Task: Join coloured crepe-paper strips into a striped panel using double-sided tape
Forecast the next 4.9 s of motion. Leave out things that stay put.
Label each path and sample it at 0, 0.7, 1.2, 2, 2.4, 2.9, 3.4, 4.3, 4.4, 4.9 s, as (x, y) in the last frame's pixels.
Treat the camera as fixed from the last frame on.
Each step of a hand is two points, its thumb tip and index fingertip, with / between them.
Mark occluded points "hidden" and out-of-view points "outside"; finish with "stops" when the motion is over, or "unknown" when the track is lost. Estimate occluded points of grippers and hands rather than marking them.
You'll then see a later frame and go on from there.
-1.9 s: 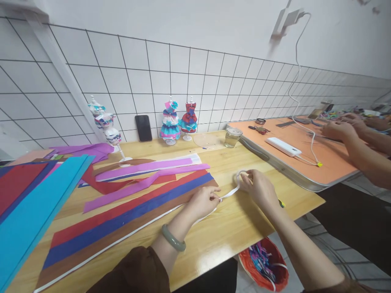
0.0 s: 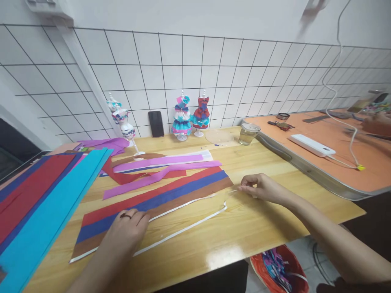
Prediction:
red, blue and brown striped paper panel: (156, 201) (151, 198) (151, 198) (149, 200) (144, 199) stops
left hand: (140, 222)/(149, 221) (115, 232)/(133, 223) (156, 212)/(157, 208) (179, 207)/(183, 188) (185, 217)/(193, 199) (184, 218)/(193, 201) stops
right hand: (240, 189)/(246, 194) (234, 189)/(241, 193) (235, 193)/(242, 194) (229, 188)/(235, 192) (227, 188)/(234, 189) (224, 187)/(233, 189) (223, 185)/(232, 188) stops

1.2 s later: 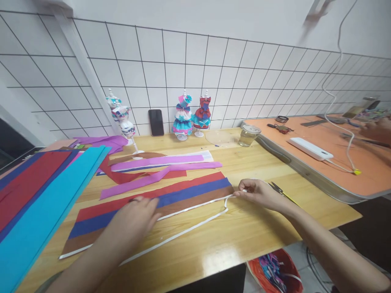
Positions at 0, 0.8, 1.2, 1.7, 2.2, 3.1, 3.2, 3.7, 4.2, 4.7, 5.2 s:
red, blue and brown striped paper panel: (155, 201) (151, 203) (147, 199) stops
left hand: (155, 214)/(157, 209) (179, 208)/(183, 189) (185, 219)/(194, 200) (184, 220)/(194, 203) stops
right hand: (236, 195)/(243, 196) (230, 190)/(236, 194) (229, 190)/(235, 191) (226, 189)/(234, 190) (224, 186)/(232, 190) (224, 187)/(230, 191) stops

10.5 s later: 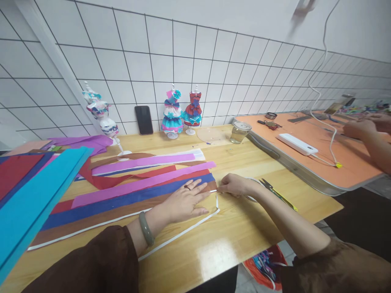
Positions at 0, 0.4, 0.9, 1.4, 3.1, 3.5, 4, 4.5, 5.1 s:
black and yellow thread snips: (279, 195) (279, 195) (279, 195) (279, 195) (273, 191) (273, 199) (241, 209) (235, 211) (232, 209)
red, blue and brown striped paper panel: (129, 200) (129, 200) (129, 200) (129, 200) (129, 200) (129, 200) (129, 200) (96, 208) (97, 208)
right hand: (219, 190)/(225, 194) (219, 189)/(226, 196) (221, 184)/(227, 192) (227, 186)/(226, 193) (282, 204)/(273, 198) (276, 201)/(268, 194) (237, 201)/(230, 210) (228, 199)/(224, 208) (225, 197)/(226, 209)

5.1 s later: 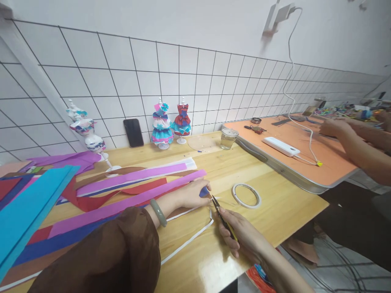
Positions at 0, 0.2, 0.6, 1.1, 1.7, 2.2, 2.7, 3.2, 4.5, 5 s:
black and yellow thread snips: (225, 220) (224, 219) (221, 217) (216, 220) (215, 221) (216, 224) (241, 211) (267, 188) (247, 197) (247, 197)
roll of double-sided tape: (246, 195) (246, 195) (246, 195) (246, 195) (246, 195) (246, 195) (246, 195) (246, 195) (253, 181) (244, 186)
red, blue and brown striped paper panel: (79, 236) (82, 235) (101, 225) (88, 231) (85, 235) (81, 238) (82, 241) (83, 245) (83, 245) (92, 240)
stack of multicoloured crepe-paper sheets: (21, 212) (21, 212) (21, 212) (21, 212) (21, 212) (21, 212) (21, 212) (21, 212) (21, 212) outside
left hand: (210, 201)/(211, 193) (206, 204)/(205, 200) (201, 204)/(203, 201) (201, 205)/(201, 203) (201, 206)/(202, 202) (198, 205)/(197, 202) (198, 218)/(193, 212) (170, 240)/(178, 225) outside/(42, 281) outside
right hand: (217, 207)/(219, 220) (218, 207)/(219, 219) (215, 205)/(217, 218) (212, 205)/(213, 217) (212, 206)/(212, 217) (214, 206)/(213, 217) (240, 193)/(230, 198) (268, 193)/(270, 191) (257, 191)/(253, 185) (205, 216)/(195, 210)

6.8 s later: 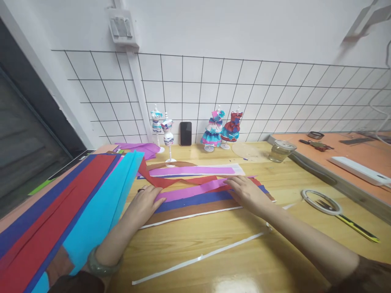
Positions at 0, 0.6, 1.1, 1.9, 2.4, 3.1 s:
pink crepe-paper strip: (199, 190) (190, 188) (190, 178) (199, 177) stops
left hand: (164, 198)/(163, 191) (161, 198)/(162, 193) (159, 198)/(161, 190) (143, 190)/(140, 175) (142, 206)/(142, 190) (140, 201)/(141, 199)
right hand: (231, 189)/(223, 184) (213, 176)/(217, 182) (208, 169)/(216, 176) (229, 203)/(226, 196) (150, 233)/(148, 236) (143, 223)/(145, 226)

